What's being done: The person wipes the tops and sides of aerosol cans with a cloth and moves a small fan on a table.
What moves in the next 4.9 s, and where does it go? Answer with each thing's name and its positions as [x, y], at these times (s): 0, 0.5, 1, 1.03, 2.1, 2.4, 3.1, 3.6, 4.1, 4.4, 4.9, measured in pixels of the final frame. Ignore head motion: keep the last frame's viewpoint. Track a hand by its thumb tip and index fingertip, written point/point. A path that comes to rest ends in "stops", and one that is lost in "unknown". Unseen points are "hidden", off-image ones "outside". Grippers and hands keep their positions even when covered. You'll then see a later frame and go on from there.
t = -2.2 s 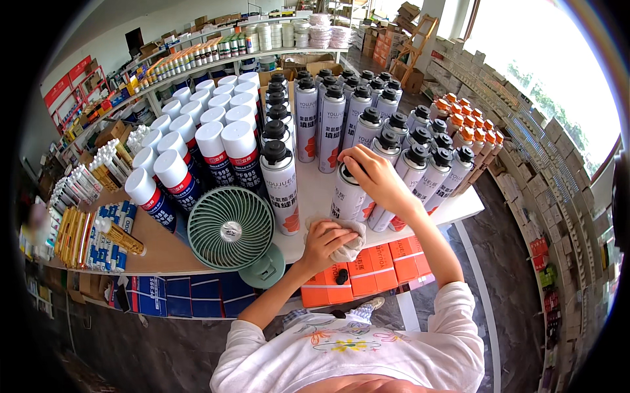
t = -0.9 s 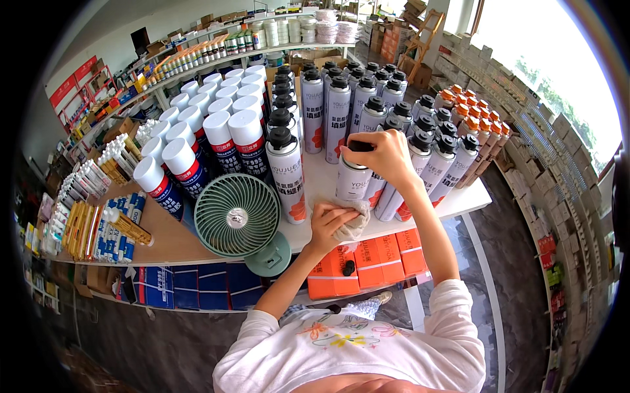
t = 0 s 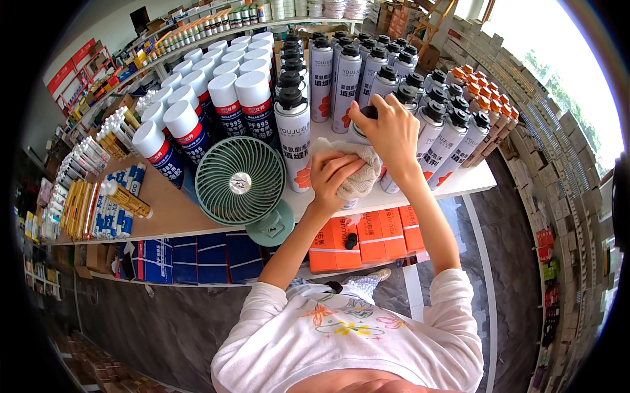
off-white cloth: [354, 170] [347, 195] [357, 163] [355, 169] [353, 175] [359, 189] [346, 164] [353, 174] [347, 177] [347, 179] [358, 152]
white aerosol can with black cap: [358, 155] [355, 150] [361, 149] [360, 147] [356, 143] [354, 144] [350, 147] [352, 145] [355, 145] [355, 143] [355, 152]
left hand: [362, 173]/[362, 160] [351, 201]/[354, 188] [364, 167]/[363, 152] [361, 173]/[362, 158] [356, 181]/[361, 168] [358, 193]/[366, 179] [359, 169]/[362, 152] [358, 171]/[360, 156] [350, 183]/[352, 167] [349, 185]/[352, 169] [367, 160]/[372, 144]
right hand: [355, 106]/[374, 112] [352, 109]/[377, 104] [367, 121]/[359, 98] [367, 119]/[360, 97] [361, 104]/[377, 110] [359, 108]/[370, 99] [352, 108]/[367, 101] [352, 107]/[364, 102] [358, 115]/[366, 96] [369, 115]/[359, 88] [360, 121]/[352, 100]

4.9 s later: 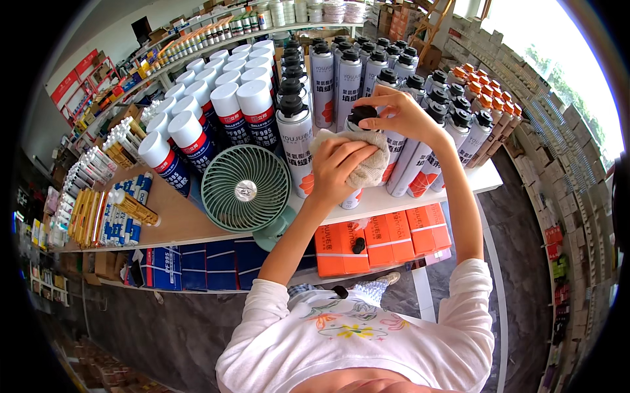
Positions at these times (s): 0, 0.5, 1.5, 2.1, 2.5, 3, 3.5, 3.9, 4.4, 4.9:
off-white cloth: [361, 157] [356, 163] [350, 201] [358, 159] [360, 156] [361, 172] [353, 204] [354, 188] [364, 199] [366, 190]
left hand: [371, 165]/[375, 149] [363, 170]/[366, 153] [355, 210]/[361, 197] [365, 166]/[366, 145] [367, 164]/[370, 140] [364, 177]/[371, 158] [353, 212]/[357, 195] [356, 194]/[358, 173] [365, 206]/[374, 191] [372, 196]/[379, 181]
right hand: [363, 126]/[354, 105] [355, 131]/[349, 108] [359, 118]/[370, 100] [368, 122]/[369, 104] [361, 123]/[369, 106] [365, 121]/[378, 110] [370, 120]/[374, 103] [369, 124]/[362, 103] [367, 129]/[367, 106] [368, 125]/[372, 104]

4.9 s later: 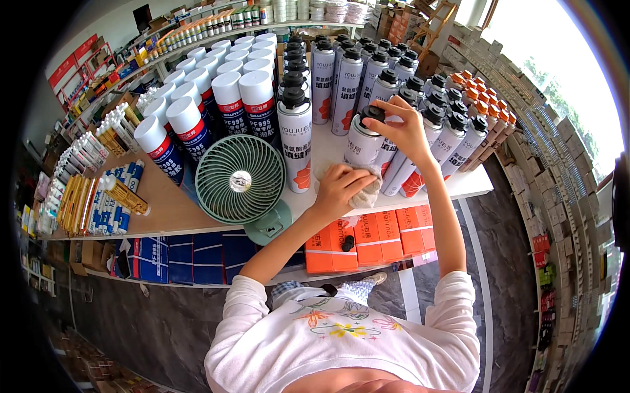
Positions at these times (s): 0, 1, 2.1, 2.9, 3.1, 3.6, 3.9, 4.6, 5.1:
off-white cloth: [359, 187] [357, 165] [357, 173] [359, 176] [345, 204] [345, 206] [344, 203] [357, 189] [355, 190]
left hand: [365, 193]/[373, 178] [365, 173]/[372, 154] [361, 179]/[371, 159] [367, 183]/[376, 167] [353, 209]/[361, 196] [352, 213]/[360, 200] [345, 210]/[350, 193] [358, 190]/[368, 177] [359, 191]/[368, 181]
right hand: [366, 123]/[371, 102] [363, 118]/[376, 103] [371, 128]/[363, 108] [362, 126]/[369, 107] [361, 128]/[369, 109] [361, 122]/[377, 113] [359, 124]/[373, 104] [352, 126]/[351, 109] [359, 123]/[371, 110]

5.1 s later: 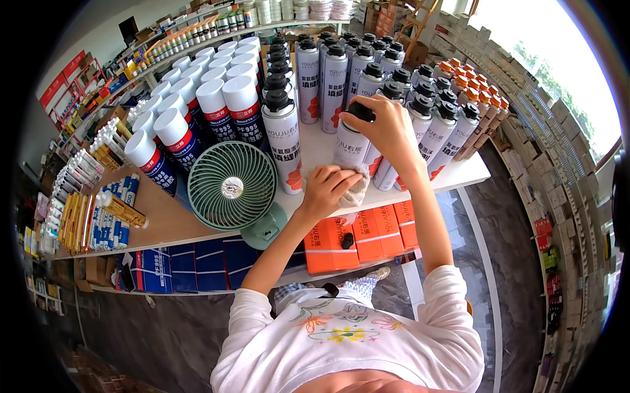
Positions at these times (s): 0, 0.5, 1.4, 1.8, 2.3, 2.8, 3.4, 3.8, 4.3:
off-white cloth: [348, 187] [345, 200] [350, 183] [352, 183] [347, 178] [342, 201] [342, 181] [338, 198] [348, 181]
left hand: [352, 188]/[360, 177] [351, 205]/[356, 193] [352, 187]/[357, 173] [356, 187]/[360, 172] [351, 185]/[352, 164] [348, 208]/[352, 194] [346, 188]/[354, 173] [341, 203]/[350, 189] [354, 185]/[364, 170]
right hand: [345, 119]/[357, 105] [353, 115]/[363, 98] [346, 128]/[348, 103] [349, 124]/[364, 103] [346, 124]/[361, 105] [346, 122]/[365, 106] [351, 124]/[343, 99] [340, 124]/[344, 101] [343, 122]/[350, 100]

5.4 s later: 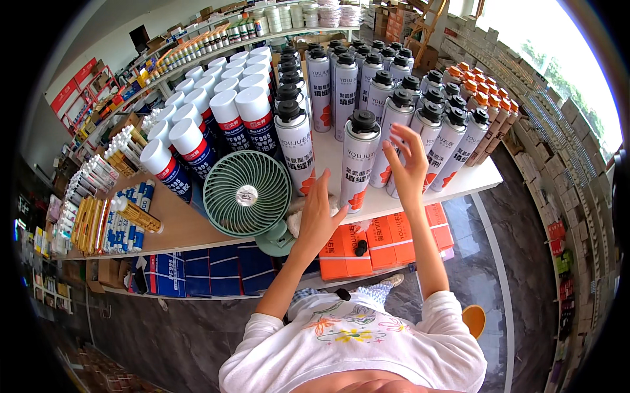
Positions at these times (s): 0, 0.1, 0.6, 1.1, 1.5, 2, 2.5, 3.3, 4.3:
white aerosol can with black cap: [358, 164] [358, 164] [359, 159] [351, 147] [329, 117] [317, 101] [318, 103] [330, 98] [318, 95]
left hand: [346, 209]/[330, 173] [352, 199]/[329, 165] [373, 170]/[339, 134] [367, 154]/[342, 119] [342, 117]/[317, 92] [329, 100]/[303, 80] [330, 103]/[305, 83] [342, 95]/[314, 79] [356, 92]/[332, 69]
right hand: [383, 145]/[394, 125] [386, 166]/[393, 155] [349, 205]/[368, 182] [342, 189]/[351, 179] [325, 157]/[337, 152] [314, 146]/[326, 136] [320, 150]/[332, 137] [327, 144]/[334, 142] [337, 184]/[340, 176]

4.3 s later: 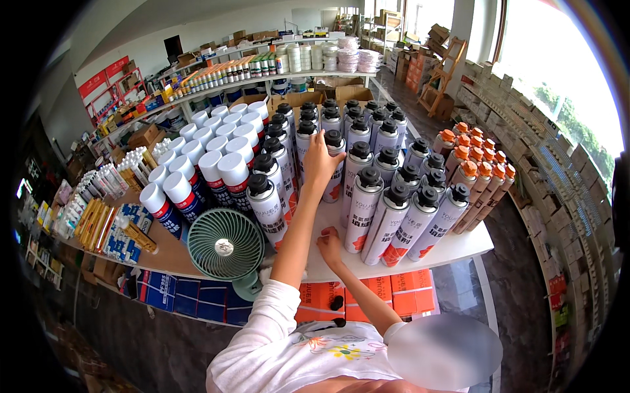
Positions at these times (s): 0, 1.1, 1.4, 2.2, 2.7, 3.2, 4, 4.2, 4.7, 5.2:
off-white cloth: [270, 272] [270, 272] [270, 272] [291, 266] [301, 272] [298, 289] [306, 281] [302, 283] [282, 249] [271, 234]
white aerosol can with black cap: [361, 211] [320, 229] [319, 227] [318, 233] [313, 235] stops
left hand: [342, 155]/[321, 130] [339, 234]/[292, 186] [342, 237]/[296, 187] [297, 274]/[295, 257] [288, 271]/[288, 260] [295, 289]/[298, 274] [301, 285]/[299, 265] [300, 291]/[298, 269] [283, 258]/[273, 240] [271, 242]/[258, 222]
right hand: [320, 239]/[323, 232] [314, 252]/[336, 229] [316, 254]/[340, 233] [323, 262]/[355, 242] [305, 284]/[322, 269] [303, 285]/[305, 287] [312, 279]/[321, 270] [308, 283]/[312, 271] [342, 254]/[354, 239] [317, 207]/[339, 186]

